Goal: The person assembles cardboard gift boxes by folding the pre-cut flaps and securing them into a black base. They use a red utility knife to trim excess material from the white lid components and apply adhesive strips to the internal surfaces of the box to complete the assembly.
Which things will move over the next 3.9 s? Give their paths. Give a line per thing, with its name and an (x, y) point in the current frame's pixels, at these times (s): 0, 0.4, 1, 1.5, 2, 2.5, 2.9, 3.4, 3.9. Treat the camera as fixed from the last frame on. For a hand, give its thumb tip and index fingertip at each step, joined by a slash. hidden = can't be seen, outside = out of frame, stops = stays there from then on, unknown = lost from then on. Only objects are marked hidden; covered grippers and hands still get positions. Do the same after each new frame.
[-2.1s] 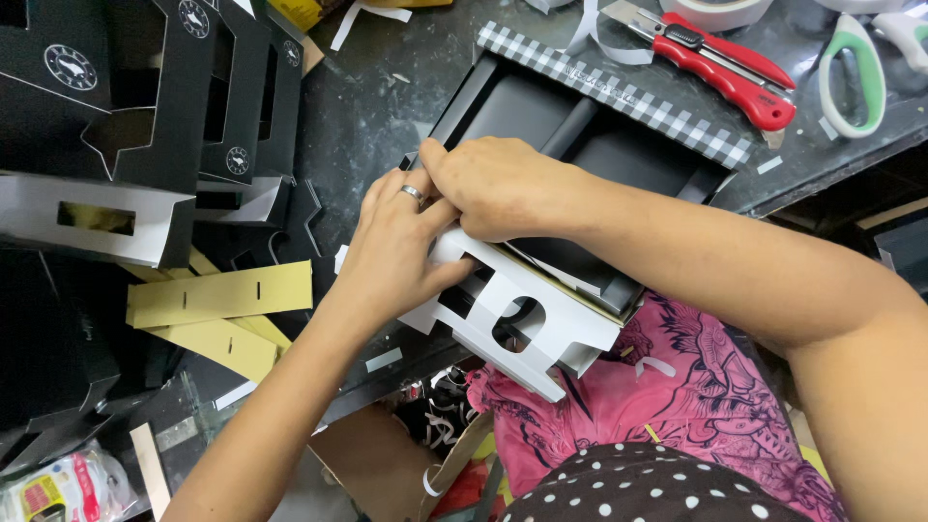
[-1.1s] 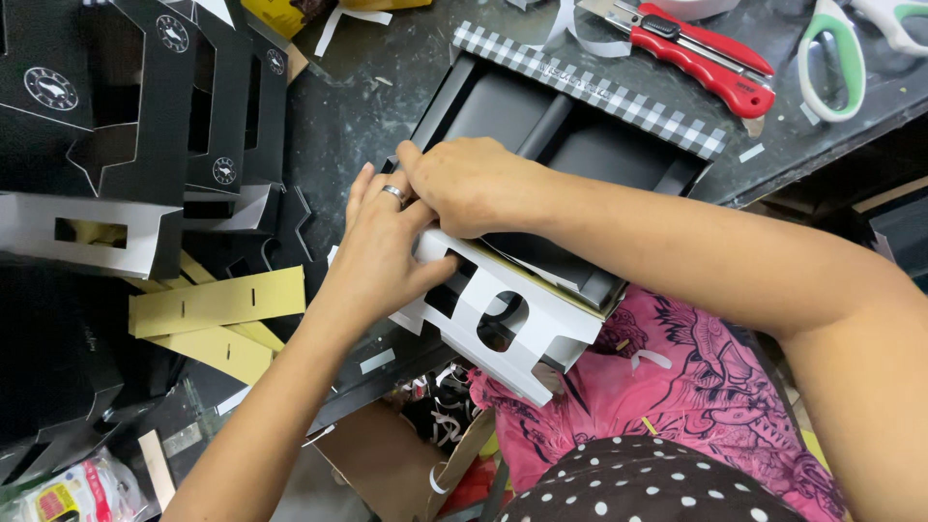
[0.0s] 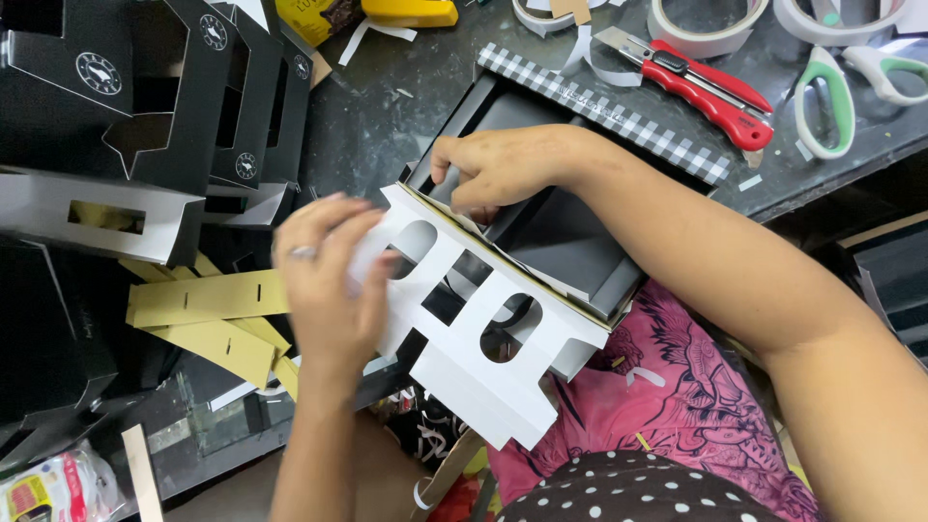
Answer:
black gift box with white cut-out lid and checkered edge: (536, 232) (528, 234) (486, 245) (490, 237) (489, 236) (479, 242) (462, 262) (448, 257) (475, 266)
left hand: (402, 258)/(395, 232) (396, 318)/(379, 283) (420, 307)/(408, 288) (440, 287)/(437, 277) (435, 313)/(437, 311) (426, 350)/(432, 360) (440, 359)/(424, 350) (439, 365)/(428, 384) (431, 347)/(428, 370)
right hand: (457, 208)/(442, 191) (462, 222)/(468, 216) (480, 250)/(465, 240) (485, 239)/(465, 228) (521, 219)/(509, 205) (485, 236)/(492, 206) (483, 256)/(479, 213) (476, 376)/(463, 353) (492, 368)/(479, 345)

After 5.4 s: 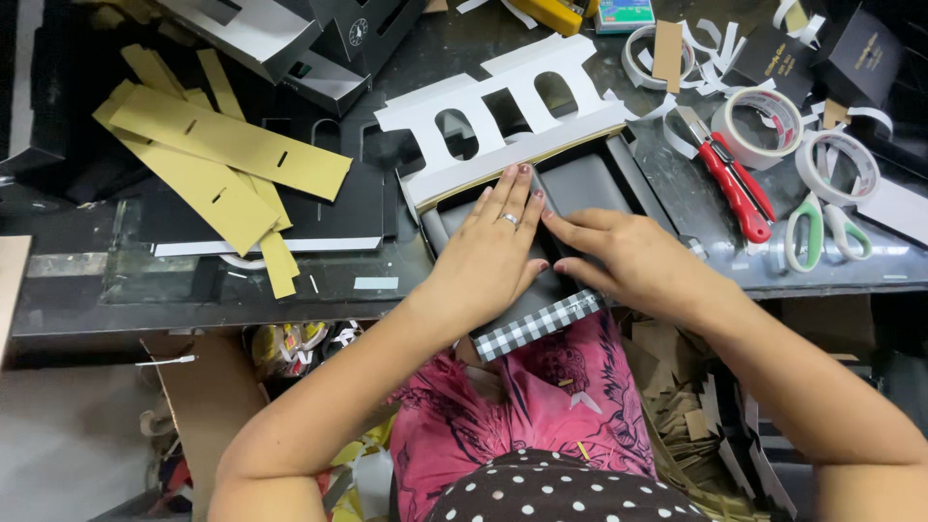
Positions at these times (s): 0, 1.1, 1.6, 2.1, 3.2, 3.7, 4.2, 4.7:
black gift box with white cut-out lid and checkered edge: (529, 196) (539, 201) (593, 204) (577, 204) (557, 196) (570, 206) (589, 212) (591, 209)
left hand: (543, 265)/(539, 195) (509, 231)/(546, 190) (473, 328)/(463, 318) (493, 307)/(479, 270) (475, 260)/(459, 208) (476, 270)/(465, 216) (478, 263)/(458, 211) (497, 278)/(467, 214)
right hand: (559, 261)/(543, 222) (585, 256)/(569, 207) (644, 231)/(614, 193) (600, 237)/(590, 180) (606, 205)/(587, 207) (627, 230)/(591, 199) (614, 219)/(604, 199) (612, 216)/(601, 198)

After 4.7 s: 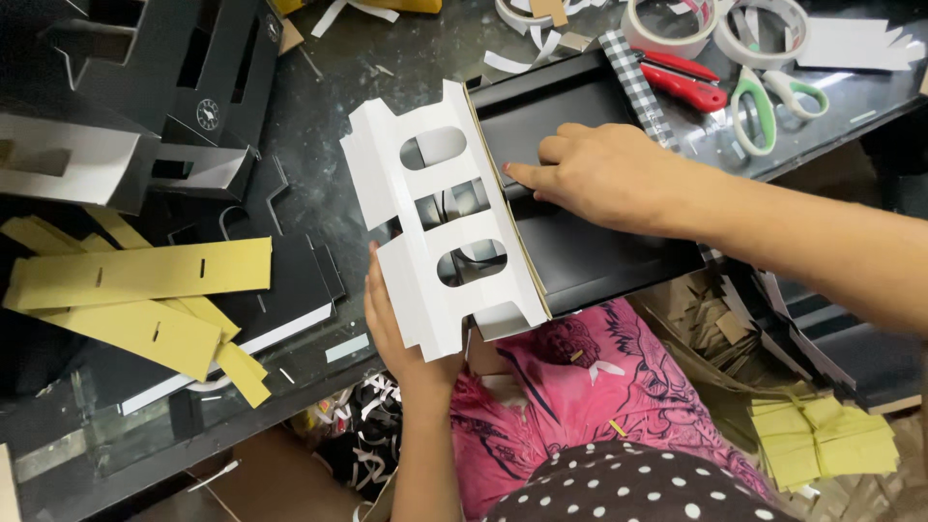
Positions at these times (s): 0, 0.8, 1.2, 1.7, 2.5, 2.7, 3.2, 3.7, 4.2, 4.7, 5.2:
black gift box with white cut-out lid and checkered edge: (515, 196) (520, 199) (498, 205) (495, 204) (501, 207) (497, 207) (504, 198) (486, 197) (488, 204) (467, 209) (440, 168)
left hand: (455, 299)/(395, 254) (438, 283)/(405, 252) (419, 310)/(419, 259) (439, 289)/(410, 254) (432, 297)/(415, 255) (429, 298)/(408, 263) (430, 336)/(402, 297) (406, 342)/(380, 306) (446, 324)/(455, 329) (379, 299)/(348, 277) (352, 261)/(293, 234)
right hand: (538, 195)/(521, 180) (517, 198)/(533, 205) (501, 221)/(494, 183) (511, 228)/(489, 165) (506, 218)/(480, 123) (511, 228)/(498, 140) (551, 215)/(526, 170) (517, 228)/(502, 188) (491, 320)/(448, 307) (550, 141)/(542, 95) (581, 144)/(570, 94)

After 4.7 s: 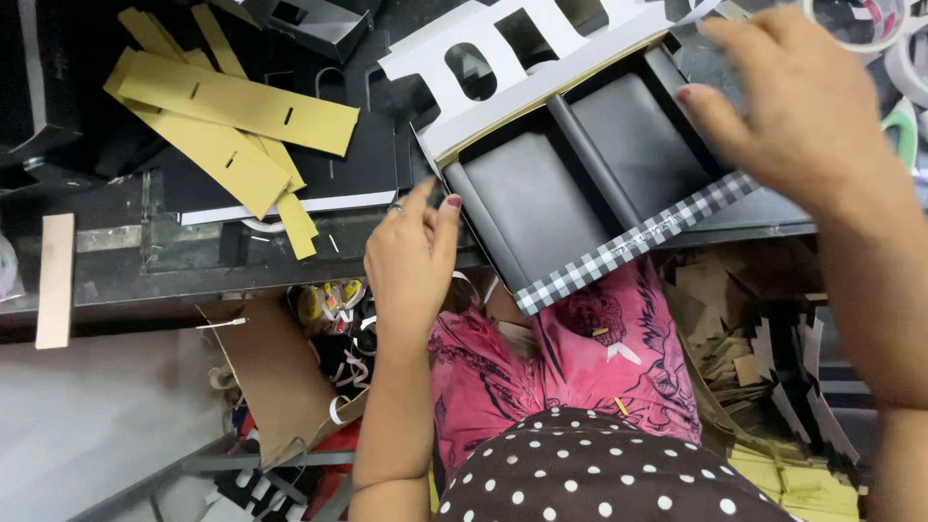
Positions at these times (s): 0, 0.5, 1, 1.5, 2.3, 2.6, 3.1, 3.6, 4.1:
black gift box with white cut-out lid and checkered edge: (566, 145) (552, 97) (562, 100) (584, 85) (605, 94) (596, 89) (601, 63) (562, 68) (551, 18)
left hand: (450, 202)/(425, 174) (438, 157)/(389, 112) (431, 140)/(437, 111) (454, 136)/(416, 88) (459, 147)/(456, 105) (433, 145)/(441, 108) (456, 114)/(411, 45) (421, 101)/(416, 69) (430, 124)/(419, 85)
right hand: (681, 99)/(691, 49) (700, 122)/(709, 66) (687, 126)/(684, 70) (702, 117)/(688, 97) (721, 103)/(710, 111) (809, 97)/(708, 76) (779, 54)/outside (709, 23)/(706, 36) (705, 61)/(712, 43)

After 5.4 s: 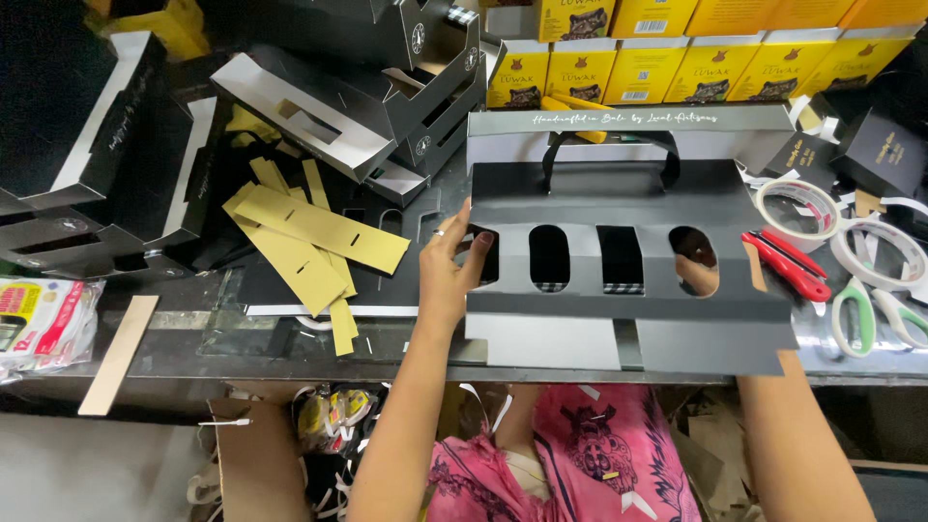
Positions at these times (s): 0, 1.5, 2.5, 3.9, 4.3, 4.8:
black gift box with white cut-out lid and checkered edge: (621, 239) (593, 206) (696, 262) (680, 265) (632, 279) (588, 363)
left hand: (485, 236)/(470, 201) (499, 251)/(465, 196) (562, 338)/(542, 337) (606, 365)/(587, 340) (524, 330)/(514, 320) (449, 331)/(436, 325)
right hand: (674, 249)/(680, 245) (668, 211)/(684, 170) (619, 342)/(658, 334) (612, 366)/(670, 320) (754, 361)/(750, 330) (843, 402)/(745, 333)

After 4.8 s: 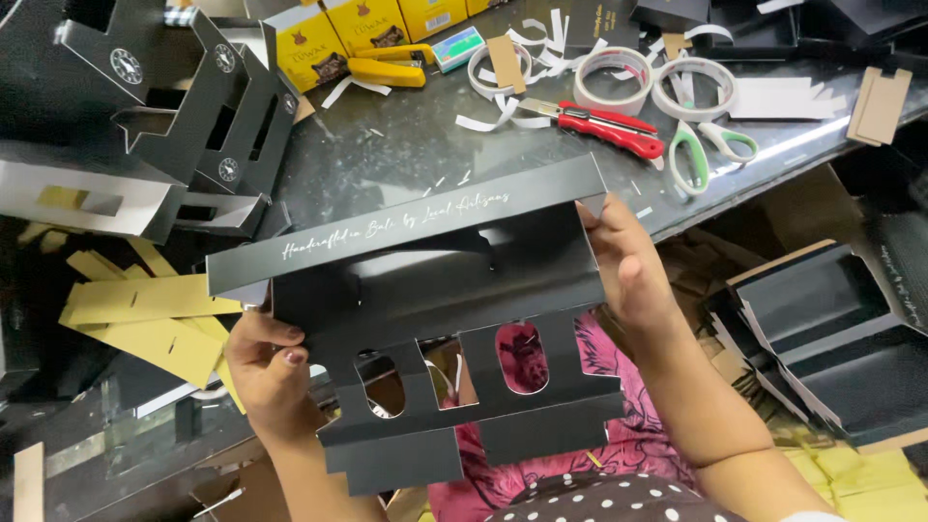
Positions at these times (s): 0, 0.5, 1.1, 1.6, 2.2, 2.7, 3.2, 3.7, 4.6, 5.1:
black gift box with white cut-out lid and checkered edge: (435, 319) (433, 324) (442, 276) (453, 256) (456, 245) (439, 229) (442, 224) (440, 228) (436, 238) (437, 238)
red utility knife: (602, 126) (602, 126) (602, 126) (602, 126) (602, 126) (602, 126) (602, 126) (561, 126) (415, 244) (306, 269)
left hand: (299, 349)/(293, 346) (293, 357)/(289, 351) (302, 284)/(305, 253) (315, 244)/(323, 229) (335, 225)/(351, 212) (349, 214)/(360, 213) (369, 233)/(360, 219) (269, 160)/(303, 155) (287, 174)/(311, 180) (291, 176)/(315, 185)
right hand: (635, 259)/(565, 226) (577, 310)/(568, 210) (552, 202)/(552, 132) (546, 130)/(534, 114) (591, 282)/(589, 224) (487, 248)/(439, 238) (531, 140)/(503, 140) (562, 135)/(567, 108) (330, 242)/(288, 207) (326, 249)/(281, 209)

